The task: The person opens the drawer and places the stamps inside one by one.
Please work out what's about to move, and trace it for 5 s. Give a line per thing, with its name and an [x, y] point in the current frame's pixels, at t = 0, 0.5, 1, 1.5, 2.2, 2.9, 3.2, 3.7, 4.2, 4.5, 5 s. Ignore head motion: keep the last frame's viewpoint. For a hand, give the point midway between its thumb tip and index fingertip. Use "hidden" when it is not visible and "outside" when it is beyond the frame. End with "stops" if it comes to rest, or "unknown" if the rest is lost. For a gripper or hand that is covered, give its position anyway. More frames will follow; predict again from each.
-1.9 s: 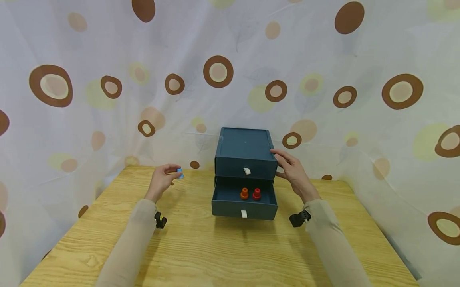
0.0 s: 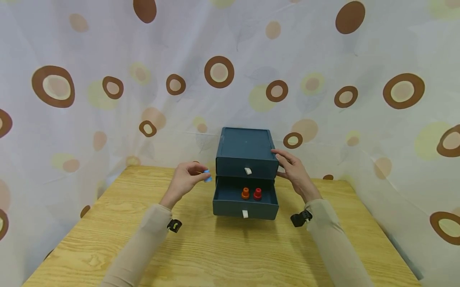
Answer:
blue stamp: [208, 176] [214, 177] [220, 182] [227, 186] [230, 187] [231, 189] [233, 189] [235, 193] hidden hidden hidden
left hand: [216, 172] [222, 172] [228, 177] [234, 181] [238, 181] [240, 184] [240, 184] [238, 183] [241, 182] [244, 188] [247, 199]

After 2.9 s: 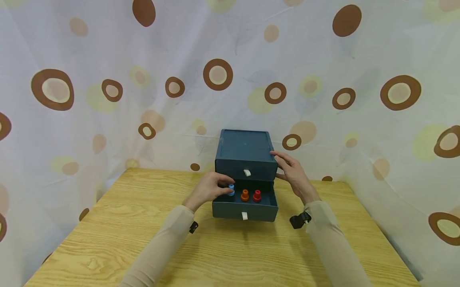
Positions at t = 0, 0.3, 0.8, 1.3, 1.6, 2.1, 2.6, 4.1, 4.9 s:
dark blue middle drawer with white tab: [245, 207] [245, 207] [245, 207] [245, 207] [245, 207] [245, 207] [245, 207] [245, 201] [245, 196]
left hand: [239, 186] [239, 186] [238, 184] [240, 184] [243, 190] [246, 201] [249, 211] [251, 206] [251, 198]

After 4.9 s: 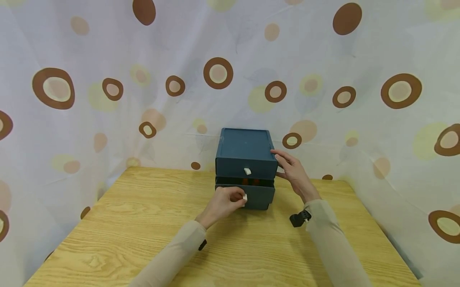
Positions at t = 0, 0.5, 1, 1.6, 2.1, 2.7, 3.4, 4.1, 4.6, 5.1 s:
left hand: [251, 197] [251, 193] [252, 190] [251, 188] [248, 188] [244, 181] [229, 158] [228, 149] stops

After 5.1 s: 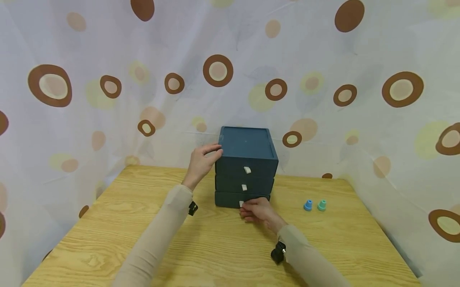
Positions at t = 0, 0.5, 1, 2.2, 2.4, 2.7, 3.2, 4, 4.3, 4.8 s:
dark blue bottom drawer with white tab: [242, 201] [242, 206] [243, 210] [242, 220] stops
right hand: [247, 204] [247, 211] [247, 218] [245, 230] [245, 231] [246, 231] [249, 230] [260, 214] [267, 205] [283, 191]

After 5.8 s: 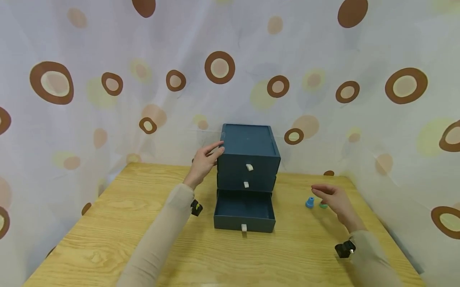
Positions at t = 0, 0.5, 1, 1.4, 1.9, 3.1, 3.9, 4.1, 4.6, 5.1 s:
mint green stamp: [323, 205] [323, 205] [323, 205] [323, 205] [324, 203] [315, 197] [293, 197] [286, 196] [270, 197] [260, 199]
right hand: [314, 186] [326, 187] [327, 192] [325, 196] [323, 196] [315, 191] [294, 192] [287, 191] [272, 192] [264, 194]

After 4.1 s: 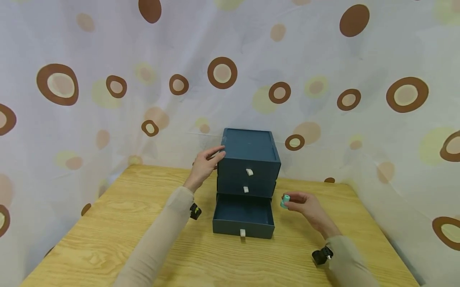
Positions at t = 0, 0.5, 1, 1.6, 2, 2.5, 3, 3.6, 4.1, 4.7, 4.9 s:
mint green stamp: [285, 202] [270, 202] [259, 204] [258, 204] [252, 204] [247, 205] [240, 207] [235, 207] stops
right hand: [287, 197] [271, 197] [263, 199] [261, 199] [256, 200] [250, 200] [243, 202] [239, 203] [239, 201] [247, 198] [253, 196]

